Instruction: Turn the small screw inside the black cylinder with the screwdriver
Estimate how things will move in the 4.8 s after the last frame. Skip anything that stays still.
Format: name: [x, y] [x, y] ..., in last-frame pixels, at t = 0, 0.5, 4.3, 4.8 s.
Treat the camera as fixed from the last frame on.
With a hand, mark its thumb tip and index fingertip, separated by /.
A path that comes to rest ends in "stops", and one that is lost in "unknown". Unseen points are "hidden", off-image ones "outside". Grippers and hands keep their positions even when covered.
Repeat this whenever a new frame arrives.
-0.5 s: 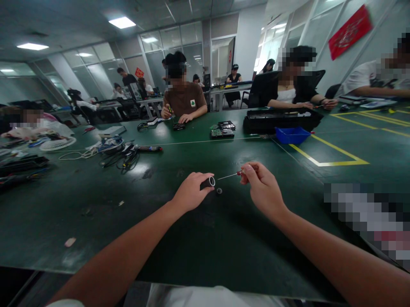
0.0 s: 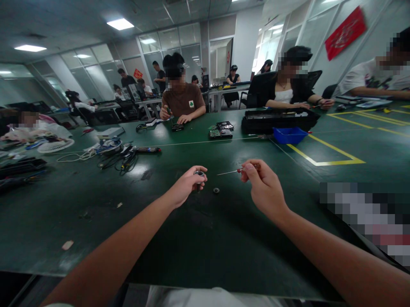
black cylinder with silver rim: [199, 177] hidden hidden [25, 209]
left hand: [205, 178]/[207, 173] [220, 194]/[219, 187] unknown
right hand: [247, 164]/[241, 168] [245, 165]/[240, 169] [238, 168]/[234, 174] [238, 168]/[234, 174]

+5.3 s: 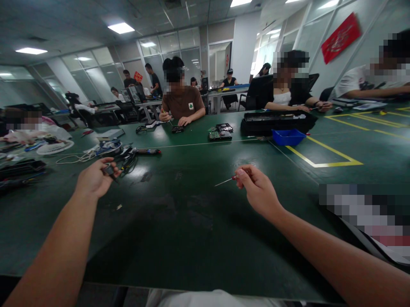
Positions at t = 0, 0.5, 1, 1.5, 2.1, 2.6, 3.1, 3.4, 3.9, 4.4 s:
black cylinder with silver rim: [109, 171] [199, 177] [208, 186] stops
small screwdriver with red collar: [233, 178] [239, 170] [235, 178] [235, 179] [231, 182] [231, 181] [231, 184] [229, 184] [236, 176] [231, 180]
left hand: [117, 167]/[119, 158] [202, 184]/[203, 169] [214, 193]/[217, 179] stops
right hand: [238, 170]/[235, 175] [248, 166]/[243, 167] [240, 172]/[237, 174] [239, 173]/[236, 176] [234, 178]/[231, 179] [234, 178]/[232, 179] [233, 178]/[231, 183] [233, 178]/[229, 181] [242, 166]/[238, 171] [234, 174]/[234, 176]

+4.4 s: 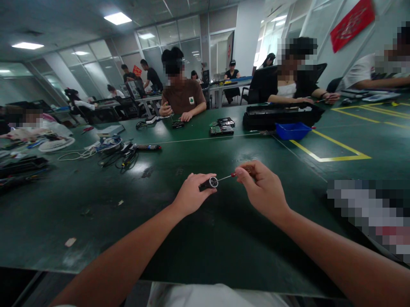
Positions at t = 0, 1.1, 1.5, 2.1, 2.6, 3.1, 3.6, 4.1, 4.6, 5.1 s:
right hand: [236, 169]/[236, 171] [236, 174]/[231, 170] [236, 170]/[233, 171] [241, 166]/[238, 170] [235, 171]/[235, 173] [234, 167]/[236, 172] [232, 174]/[231, 173] [231, 175]/[229, 174] [229, 175]/[230, 184] [238, 158]/[239, 171]

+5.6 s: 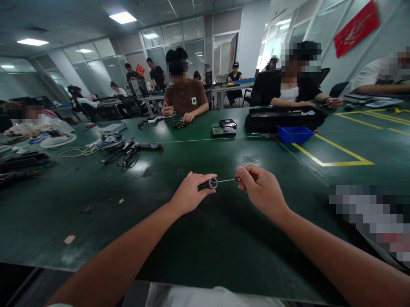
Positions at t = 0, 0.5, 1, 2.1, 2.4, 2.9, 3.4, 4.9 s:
right hand: [236, 168]/[237, 180] [236, 174]/[235, 175] [234, 176]/[235, 182] [238, 172]/[240, 179] [236, 179]/[238, 169] [238, 176]/[236, 172] [240, 166]/[237, 175] [238, 173]/[237, 179]

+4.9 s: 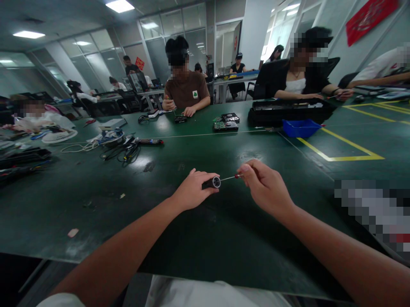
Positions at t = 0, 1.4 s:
black cylinder with silver rim: [211, 182] [208, 165]
small screwdriver with red collar: [238, 176] [246, 164]
small round metal insert: [217, 182] [216, 170]
left hand: [217, 190]/[220, 178] [216, 169]/[215, 164]
right hand: [241, 168]/[239, 174] [253, 155]/[247, 159]

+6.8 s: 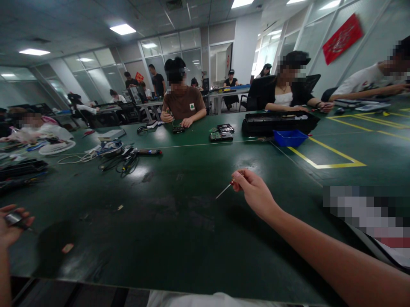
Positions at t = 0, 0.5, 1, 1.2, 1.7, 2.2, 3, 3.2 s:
black cylinder with silver rim: hidden hidden [70, 187] [124, 173] [209, 185] [206, 187] [207, 188] [208, 190]
small screwdriver with red collar: [232, 182] [231, 183] [232, 182] [234, 180] [243, 170] [232, 179] [230, 185] [231, 187]
right hand: [234, 173]/[231, 180] [233, 173]/[231, 180] [234, 173]/[231, 179] [238, 170]/[235, 176] [250, 163]/[246, 166] [238, 175]/[234, 174] [232, 186]/[228, 185] [233, 184]/[228, 183]

